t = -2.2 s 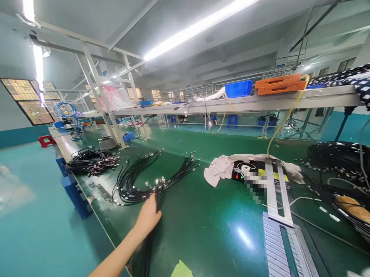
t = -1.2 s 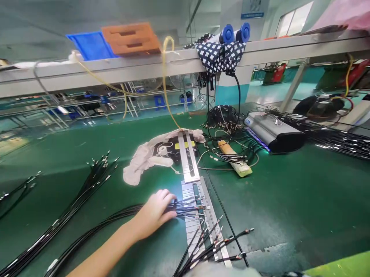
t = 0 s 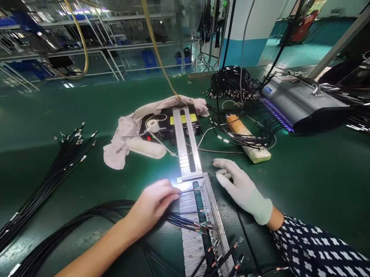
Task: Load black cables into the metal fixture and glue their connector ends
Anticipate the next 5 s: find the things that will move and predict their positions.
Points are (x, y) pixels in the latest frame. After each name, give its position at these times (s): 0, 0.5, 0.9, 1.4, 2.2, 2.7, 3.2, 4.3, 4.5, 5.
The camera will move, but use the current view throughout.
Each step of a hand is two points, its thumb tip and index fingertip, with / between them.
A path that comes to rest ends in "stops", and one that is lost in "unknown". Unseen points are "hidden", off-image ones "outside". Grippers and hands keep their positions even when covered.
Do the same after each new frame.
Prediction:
bundle of black cables: (107, 208) (113, 205) (112, 205) (110, 207) (111, 207) (113, 206) (107, 208) (114, 205) (115, 204) (107, 209)
left hand: (176, 195)/(180, 197) (176, 191)/(185, 190) (167, 201)/(183, 192) (170, 219)/(171, 224) (175, 206)/(185, 200) (171, 199)/(185, 195) (166, 210)/(181, 199) (171, 206)/(184, 203) (172, 205)/(184, 202) (165, 207)/(183, 203)
right hand: (219, 174)/(213, 166) (218, 176)/(212, 170) (217, 177)/(211, 172) (217, 176)/(211, 172) (217, 177)/(211, 172) (217, 177)/(211, 173) (218, 178)/(212, 174) (220, 184)/(214, 181) stops

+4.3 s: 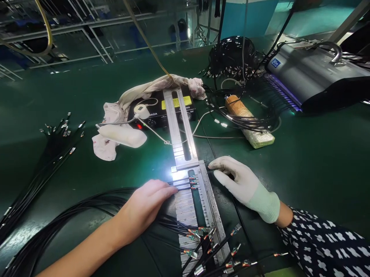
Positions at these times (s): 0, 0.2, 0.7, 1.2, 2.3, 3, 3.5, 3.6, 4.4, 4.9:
bundle of black cables: (98, 200) (100, 199) (93, 204) (94, 206) (100, 203) (101, 202) (104, 199) (102, 202) (90, 212) (98, 206)
left hand: (164, 196)/(178, 193) (165, 195)/(178, 192) (158, 197)/(178, 192) (164, 220)/(177, 218) (169, 225)/(181, 215) (164, 210)/(175, 207) (165, 209)/(180, 202) (163, 215)/(178, 201) (167, 217)/(181, 211) (166, 209)/(184, 205)
right hand: (217, 172)/(210, 169) (216, 172)/(210, 171) (216, 172)/(210, 171) (220, 182)/(214, 180) (220, 182)/(214, 182) (220, 183)/(214, 182) (220, 182)/(214, 183) (220, 181)/(214, 182) (225, 194)/(218, 196) (221, 193)/(216, 197)

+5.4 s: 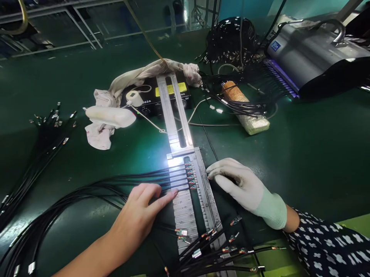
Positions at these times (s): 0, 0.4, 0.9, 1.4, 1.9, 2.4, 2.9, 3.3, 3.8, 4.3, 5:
bundle of black cables: (92, 189) (88, 192) (87, 193) (93, 189) (95, 190) (97, 189) (94, 191) (93, 191) (96, 189) (97, 189) (86, 193)
left hand: (156, 202)/(176, 192) (157, 209)/(174, 198) (160, 215)/(165, 215) (172, 205)/(185, 198) (171, 205)/(183, 199) (173, 203)/(185, 198) (162, 227)/(174, 207) (164, 215)/(179, 207) (166, 211)/(182, 203) (173, 209)/(183, 204) (143, 249)/(154, 250)

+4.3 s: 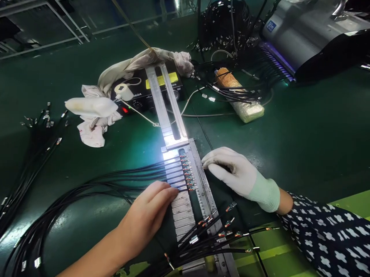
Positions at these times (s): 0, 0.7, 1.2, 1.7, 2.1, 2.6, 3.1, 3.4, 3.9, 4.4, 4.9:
bundle of black cables: (92, 185) (89, 185) (93, 185) (95, 185) (97, 184) (85, 158) stops
bundle of black cables: (169, 261) (169, 261) (169, 261) (169, 261) (169, 261) (169, 261) (169, 261) (169, 261) (169, 261) outside (68, 271)
slotted metal fixture: (193, 199) (193, 199) (193, 199) (193, 199) (193, 199) (195, 200) (191, 186) (193, 183) (194, 184) (191, 194) (191, 194)
left hand: (169, 199)/(179, 194) (142, 239)/(153, 239) (160, 212)/(175, 201) (165, 208)/(182, 198) (158, 211)/(176, 198) (159, 167)/(161, 155) (168, 138)/(162, 139) (168, 137)/(163, 138) (162, 155)/(158, 142) (112, 266)/(116, 256) (84, 260)/(89, 252)

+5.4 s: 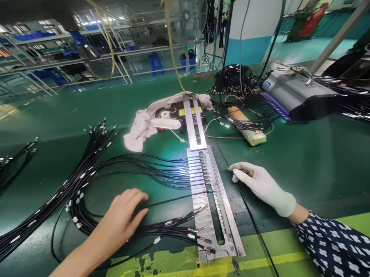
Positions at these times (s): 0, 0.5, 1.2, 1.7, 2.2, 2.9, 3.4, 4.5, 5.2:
bundle of black cables: (119, 232) (128, 223) (130, 216) (121, 228) (121, 227) (119, 224) (131, 216) (118, 228) (121, 226)
left hand: (149, 208)/(150, 202) (184, 190)/(185, 191) (181, 194)/(196, 188) (168, 217)/(173, 208) (149, 217)/(146, 220) (167, 212)/(169, 200) (183, 197)/(198, 192) (163, 230)/(165, 226) (174, 213)/(178, 205)
right hand: (233, 168)/(229, 171) (229, 166)/(222, 168) (228, 168)/(222, 169) (228, 169)/(223, 170) (227, 168)/(222, 169) (227, 169)/(222, 169) (227, 169)/(221, 168) (228, 190)/(219, 190) (227, 189)/(219, 191)

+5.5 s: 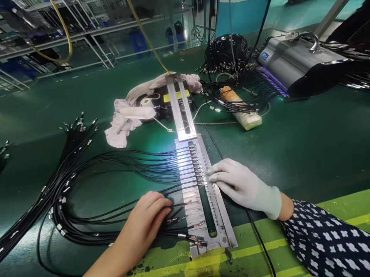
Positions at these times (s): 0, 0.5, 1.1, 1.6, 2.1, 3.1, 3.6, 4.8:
bundle of black cables: (101, 236) (106, 232) (106, 232) (101, 246) (95, 249) (98, 247) (102, 239) (97, 250)
left hand: (168, 209)/(173, 207) (179, 197)/(183, 194) (171, 206)/(187, 192) (157, 241)/(159, 243) (173, 215)/(177, 206) (171, 216)/(173, 218) (176, 202)/(181, 201) (158, 246)/(161, 243)
right hand: (218, 181)/(209, 183) (217, 181)/(209, 182) (216, 179)/(209, 181) (223, 188)/(213, 188) (223, 186)/(213, 188) (220, 184)/(212, 186) (222, 182)/(214, 186) (225, 191)/(216, 190)

